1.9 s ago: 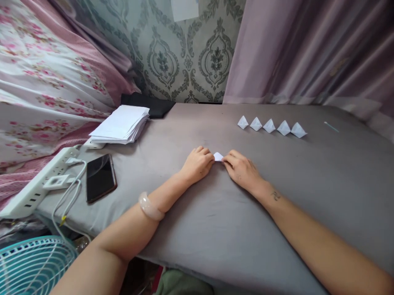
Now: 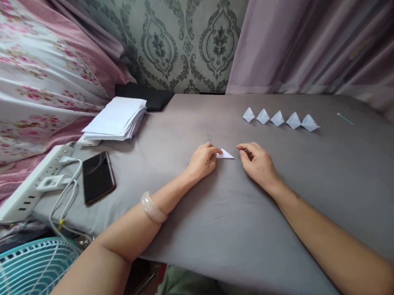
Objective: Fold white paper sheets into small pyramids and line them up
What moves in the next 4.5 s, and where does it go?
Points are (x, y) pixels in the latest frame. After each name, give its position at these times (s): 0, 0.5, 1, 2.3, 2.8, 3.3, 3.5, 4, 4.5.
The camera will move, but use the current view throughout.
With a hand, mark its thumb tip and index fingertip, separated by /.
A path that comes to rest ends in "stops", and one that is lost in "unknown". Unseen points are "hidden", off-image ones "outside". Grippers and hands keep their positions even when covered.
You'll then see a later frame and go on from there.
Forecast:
small folded white paper: (225, 154) (222, 153) (220, 153) (228, 160) (233, 162) (228, 148) (230, 148) (223, 147) (221, 147)
left hand: (214, 154)/(223, 154) (212, 155)/(223, 154) (216, 154)/(216, 154) (230, 158)/(224, 158) (232, 159)/(228, 158) (229, 153)/(224, 152) (230, 154)/(226, 153) (223, 151)/(222, 150) (221, 150)/(219, 148)
right hand: (242, 151)/(235, 148) (225, 165)/(218, 157) (225, 157)/(220, 158) (229, 159)/(229, 156) (237, 150)/(236, 154) (230, 154)/(228, 155) (232, 153)/(231, 158) (232, 155)/(228, 143) (233, 158)/(222, 147)

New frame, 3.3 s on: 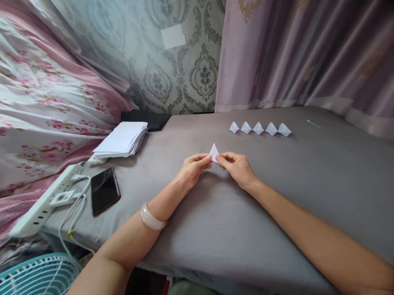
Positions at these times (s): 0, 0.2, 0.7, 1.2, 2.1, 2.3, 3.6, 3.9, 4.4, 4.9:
small folded white paper: (214, 153) (215, 153) (211, 153) (209, 154) (216, 158) (215, 161) (215, 155) (214, 158) (218, 166) (215, 163)
left hand: (214, 157)/(212, 157) (215, 158)/(213, 158) (211, 157)/(210, 156) (209, 156)/(208, 155) (211, 152)/(217, 156) (215, 158)/(216, 165) (216, 160)/(211, 149) (216, 160)/(211, 151) (219, 162)/(217, 162) (214, 161)/(214, 164)
right hand: (215, 157)/(215, 160) (216, 157)/(218, 162) (218, 159)/(214, 150) (219, 161)/(209, 153) (218, 158)/(214, 161) (219, 161)/(214, 164) (214, 159)/(215, 150) (213, 158)/(213, 157) (215, 158)/(217, 160) (215, 160)/(218, 165)

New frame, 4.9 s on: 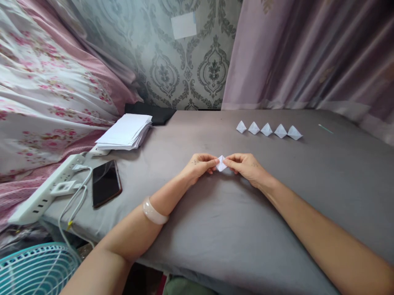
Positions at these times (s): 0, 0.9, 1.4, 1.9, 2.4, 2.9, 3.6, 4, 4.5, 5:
left hand: (220, 160)/(220, 163) (220, 163)/(219, 162) (218, 162)/(219, 163) (217, 162)/(220, 165) (216, 162)/(221, 166) (206, 163)/(218, 166) (220, 162)/(217, 164) stops
right hand: (222, 160)/(224, 164) (222, 162)/(220, 161) (223, 162)/(223, 164) (224, 162)/(221, 164) (227, 165)/(222, 167) (227, 168)/(223, 172) (227, 158)/(225, 161) (222, 165)/(225, 166) (222, 159)/(225, 161) (225, 160)/(223, 161)

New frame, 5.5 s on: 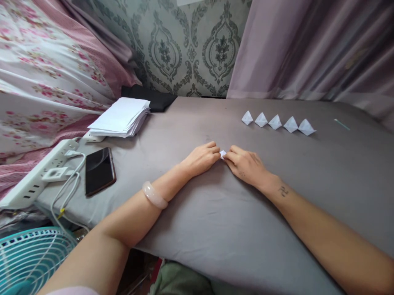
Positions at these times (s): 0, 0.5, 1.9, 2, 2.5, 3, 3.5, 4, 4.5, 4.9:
left hand: (222, 159)/(215, 162) (220, 156)/(220, 159) (218, 156)/(217, 157) (218, 156)/(217, 156) (219, 156)/(217, 153) (220, 155)/(220, 155) (218, 157)/(221, 154) (222, 153)/(222, 153) (225, 154)/(225, 154) (222, 152)/(220, 151)
right hand: (225, 158)/(227, 160) (224, 159)/(223, 160) (220, 158)/(227, 158) (220, 160)/(229, 159) (222, 160)/(233, 158) (226, 157)/(229, 157) (226, 159)/(229, 157) (228, 149)/(225, 156) (224, 153)/(230, 162) (228, 155)/(225, 158)

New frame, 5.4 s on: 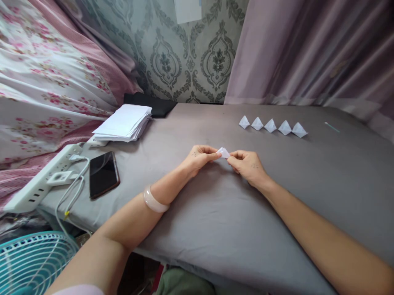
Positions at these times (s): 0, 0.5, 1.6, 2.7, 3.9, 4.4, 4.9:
small folded white paper: (223, 153) (223, 153) (222, 160) (221, 161) (217, 159) (215, 154) (215, 151)
left hand: (224, 155)/(222, 155) (220, 157)/(222, 154) (222, 160)/(223, 157) (215, 156)/(216, 155) (214, 152)/(212, 157) (211, 150)/(213, 146) (213, 146)/(216, 143)
right hand: (227, 159)/(228, 162) (227, 159)/(229, 163) (228, 162)/(222, 158) (229, 159)/(227, 159) (224, 165)/(224, 168) (217, 165)/(217, 168) (217, 165)/(214, 165)

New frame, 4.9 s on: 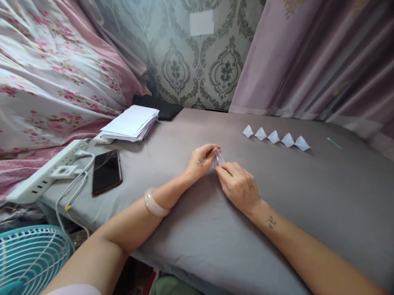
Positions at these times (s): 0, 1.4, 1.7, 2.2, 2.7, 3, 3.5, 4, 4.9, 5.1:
small folded white paper: (219, 157) (213, 161) (214, 161) (215, 162) (214, 162) (216, 161) (215, 162) (213, 163) (235, 130) (235, 129)
left hand: (218, 153)/(220, 150) (212, 159)/(215, 155) (212, 155)/(215, 154) (218, 151)/(218, 157) (213, 150)/(214, 155) (216, 151)/(218, 156) (212, 163)/(218, 157) (215, 155)/(216, 157) (207, 139)/(208, 145) (208, 141)/(208, 145)
right hand: (221, 172)/(217, 171) (220, 174)/(213, 174) (221, 173)/(219, 167) (219, 173)/(218, 172) (219, 173)/(217, 173) (223, 172)/(219, 172) (220, 172)/(218, 173) (218, 173)/(216, 174) (238, 136)/(236, 138) (238, 134)/(236, 137)

